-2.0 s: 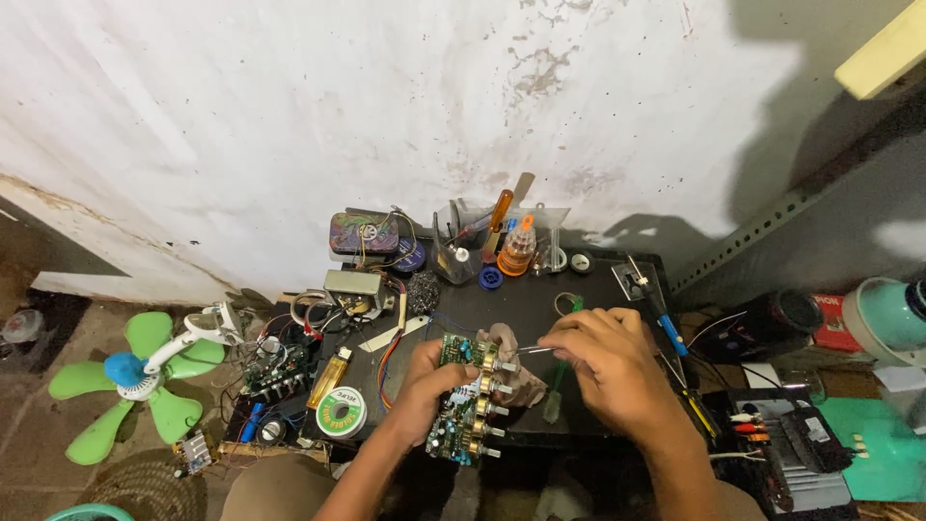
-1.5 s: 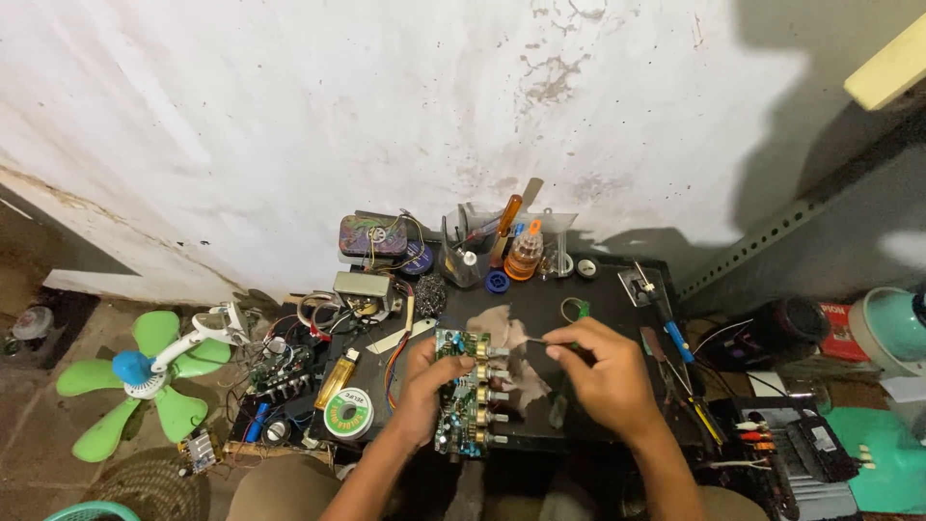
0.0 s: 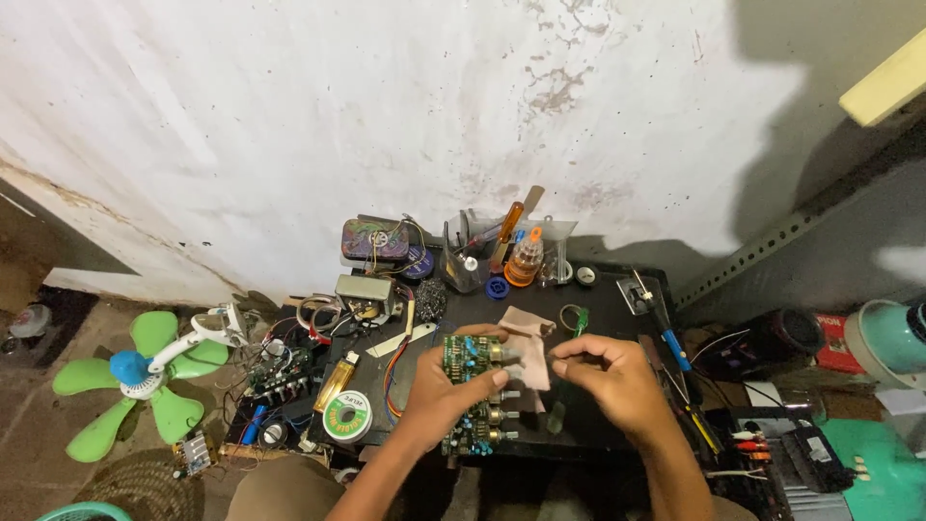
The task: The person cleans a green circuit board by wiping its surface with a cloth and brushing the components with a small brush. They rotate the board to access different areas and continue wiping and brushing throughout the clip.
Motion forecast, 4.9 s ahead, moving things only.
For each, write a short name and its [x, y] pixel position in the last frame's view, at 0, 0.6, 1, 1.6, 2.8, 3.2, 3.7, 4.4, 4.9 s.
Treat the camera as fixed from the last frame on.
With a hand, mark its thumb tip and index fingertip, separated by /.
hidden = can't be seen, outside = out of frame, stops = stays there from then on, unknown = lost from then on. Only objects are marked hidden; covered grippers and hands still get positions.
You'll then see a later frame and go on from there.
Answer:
green circuit board with knobs: [476, 394] [457, 397] [474, 407] [485, 416] [466, 384] [470, 384] [464, 383] [470, 389] [471, 387]
pale pink cloth: [527, 347] [516, 337] [509, 331] [509, 340] [508, 401] [503, 397] [514, 405] [512, 410] [536, 404]
metal tweezers: [557, 356] [565, 333] [557, 350] [525, 338] [531, 368] [519, 361] [535, 358] [531, 364] [542, 369]
left hand: [506, 377]/[505, 338] [466, 379]/[453, 348] [498, 396]/[517, 342] [500, 407]/[481, 371] [430, 327]/[488, 314] [440, 334]/[496, 312] [424, 320]/[489, 311] [444, 330]/[498, 320] [438, 330]/[496, 324]
right hand: [555, 366]/[551, 358] [576, 350]/[575, 340] [564, 364]/[561, 356] [530, 350]/[536, 352] [541, 379]/[544, 383] [532, 376]/[537, 372] [542, 370]/[545, 374] [542, 377]/[543, 381] [553, 375]/[559, 383]

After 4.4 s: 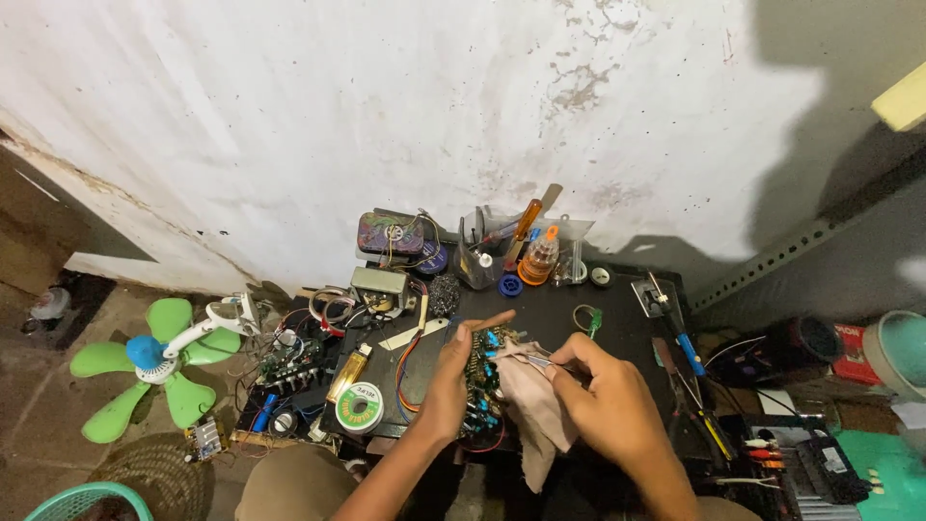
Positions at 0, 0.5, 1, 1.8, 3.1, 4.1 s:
green circuit board with knobs: [485, 385] [485, 383] [489, 389] [488, 398] [488, 405] [487, 443]
pale pink cloth: [534, 405] [556, 402] [551, 420] [573, 349] [566, 361] [561, 377]
metal tweezers: [546, 362] [556, 367] [547, 370] [585, 337] [578, 344] [574, 369]
left hand: [461, 325]/[514, 317] [455, 324]/[512, 321] [472, 330]/[527, 337] [457, 322]/[522, 333] [471, 328]/[525, 328] [488, 349]/[524, 363]
right hand: [557, 376]/[558, 380] [567, 375]/[573, 383] [556, 375]/[564, 381] [600, 352]/[601, 347] [592, 356]/[590, 348] [581, 374]/[577, 376]

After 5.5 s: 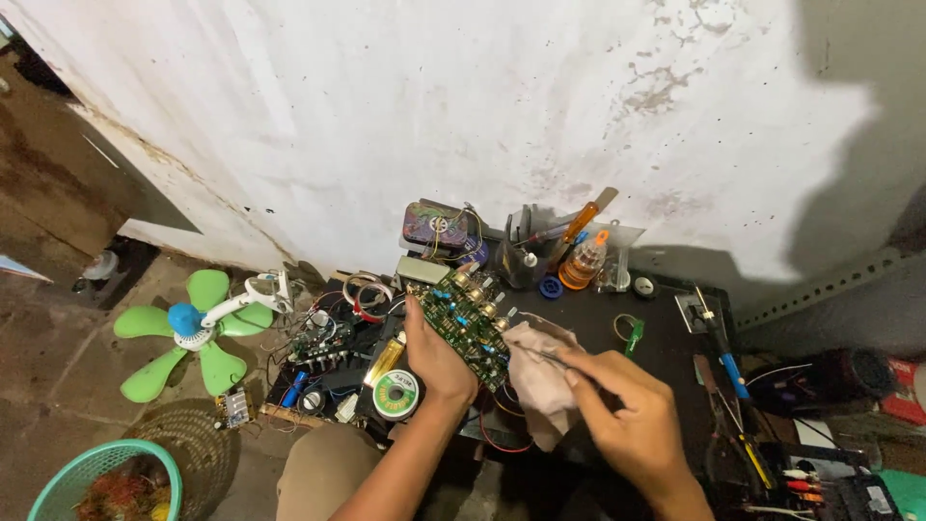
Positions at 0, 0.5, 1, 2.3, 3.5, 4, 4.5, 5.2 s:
green circuit board with knobs: [467, 329] [479, 331] [483, 335] [510, 351] [503, 365] stops
pale pink cloth: [541, 376] [533, 383] [534, 387] [561, 415] [560, 354] [569, 354] [567, 363] [564, 360]
metal tweezers: [547, 355] [540, 373] [544, 372] [567, 372] [557, 365] [565, 358] [571, 366] [561, 363]
left hand: [409, 316]/[407, 301] [437, 323]/[459, 293] [447, 324]/[467, 295] [484, 314]/[539, 302] [470, 292]/[464, 287] [467, 296]/[460, 285] [461, 293]/[455, 293] [471, 311]/[460, 288]
right hand: [572, 375]/[558, 357] [557, 389]/[536, 366] [559, 383]/[541, 359] [585, 384]/[571, 367] [575, 375]/[565, 359] [604, 362]/[583, 357] [587, 377]/[581, 362] [593, 371]/[573, 364]

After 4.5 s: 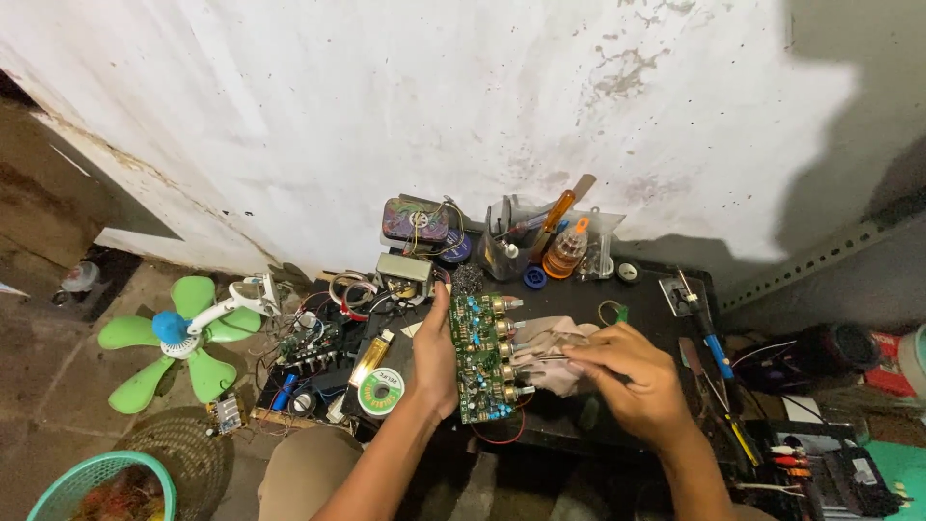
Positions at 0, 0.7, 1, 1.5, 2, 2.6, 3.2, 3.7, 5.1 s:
green circuit board with knobs: [485, 357] [487, 361] [487, 360] [494, 368] [493, 370] [495, 369] [495, 373] [492, 373] [488, 383]
pale pink cloth: [551, 353] [548, 351] [578, 343] [548, 350] [543, 345] [573, 352] [568, 350] stops
metal tweezers: [554, 356] [545, 353] [587, 339] [537, 353] [538, 352] [589, 316] [596, 322] [605, 333] [599, 358]
left hand: [441, 288]/[438, 288] [455, 305]/[443, 283] [449, 300]/[439, 286] [461, 304]/[455, 292] [461, 304]/[455, 292] [453, 295]/[455, 299] [467, 338]/[454, 297] [461, 325]/[452, 293] [460, 340]/[461, 302]
right hand: [571, 366]/[564, 351] [577, 359]/[556, 353] [609, 349]/[598, 334] [561, 362]/[551, 348] [560, 361]/[550, 343] [604, 333]/[601, 315] [625, 337]/[613, 323] [636, 346]/[626, 330] [620, 365]/[607, 352]

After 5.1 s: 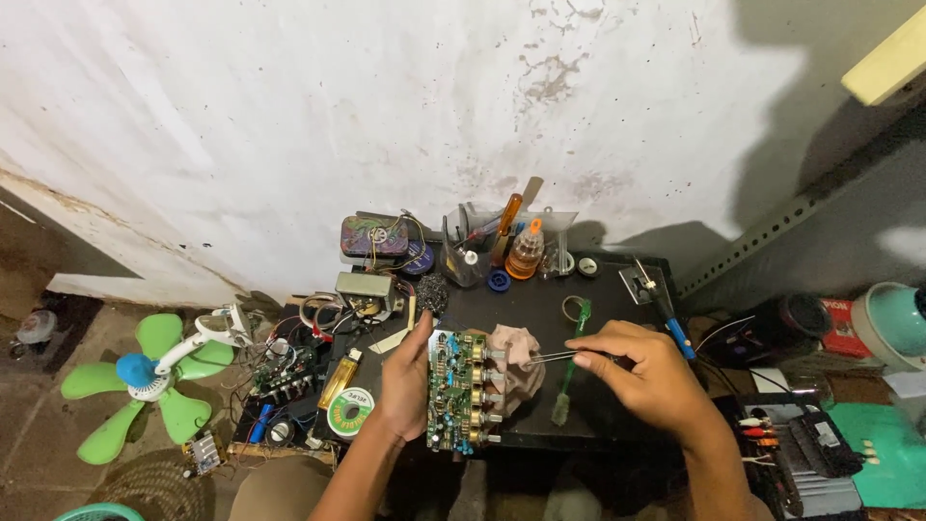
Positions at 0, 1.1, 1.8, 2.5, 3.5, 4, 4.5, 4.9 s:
pale pink cloth: [515, 365] [515, 365] [515, 365] [520, 296] [528, 331] [522, 318] [513, 312] [518, 346]
metal tweezers: [558, 355] [559, 345] [545, 352] [569, 313] hidden hidden [570, 321] hidden
left hand: [427, 352]/[425, 313] [430, 350]/[429, 312] [438, 351]/[433, 312] [435, 321]/[496, 342] [435, 356]/[426, 318] [436, 344]/[428, 315] [433, 372]/[428, 313] [450, 365]/[443, 315]
right hand: [578, 359]/[566, 348] [588, 355]/[575, 339] [570, 363]/[561, 344] [583, 317]/[578, 315] [504, 366]/[500, 322] [509, 356]/[507, 362] [507, 365]/[569, 300] [531, 338]/[527, 345]

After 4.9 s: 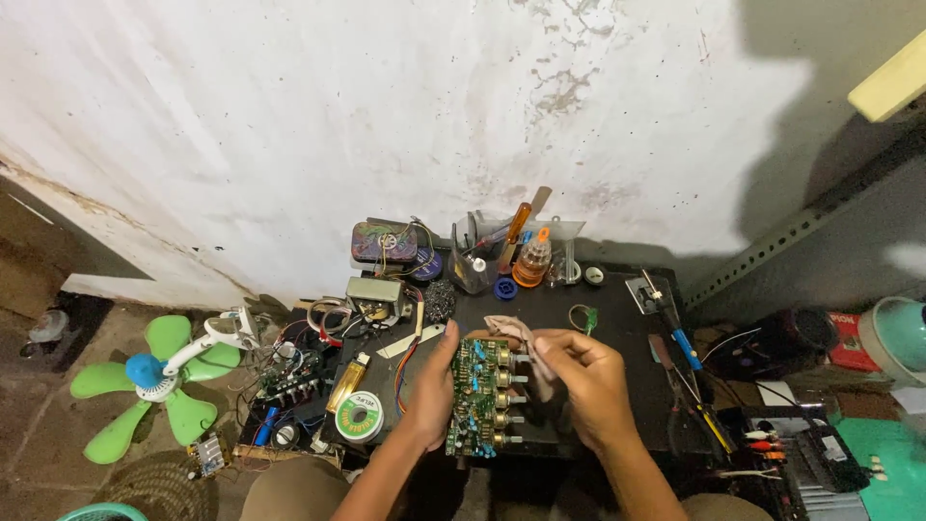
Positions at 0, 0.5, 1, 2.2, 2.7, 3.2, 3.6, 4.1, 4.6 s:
pale pink cloth: [527, 352] [526, 364] [538, 355] [548, 342] [543, 367] [537, 370] [534, 362] [535, 369] [526, 362]
left hand: [457, 370]/[451, 320] [456, 367]/[448, 320] [445, 321]/[515, 333] [445, 319]/[507, 331] [438, 314]/[451, 316] [447, 313]/[454, 319] [441, 319]/[445, 313] [441, 314]/[504, 338] [441, 315]/[450, 317]
right hand: [539, 345]/[534, 352] [517, 352]/[500, 348] [536, 343]/[525, 320] [547, 343]/[541, 342] [540, 374]/[538, 361] [532, 377]/[534, 366] [528, 369]/[529, 358] [526, 375]/[527, 366] [525, 371]/[522, 358]

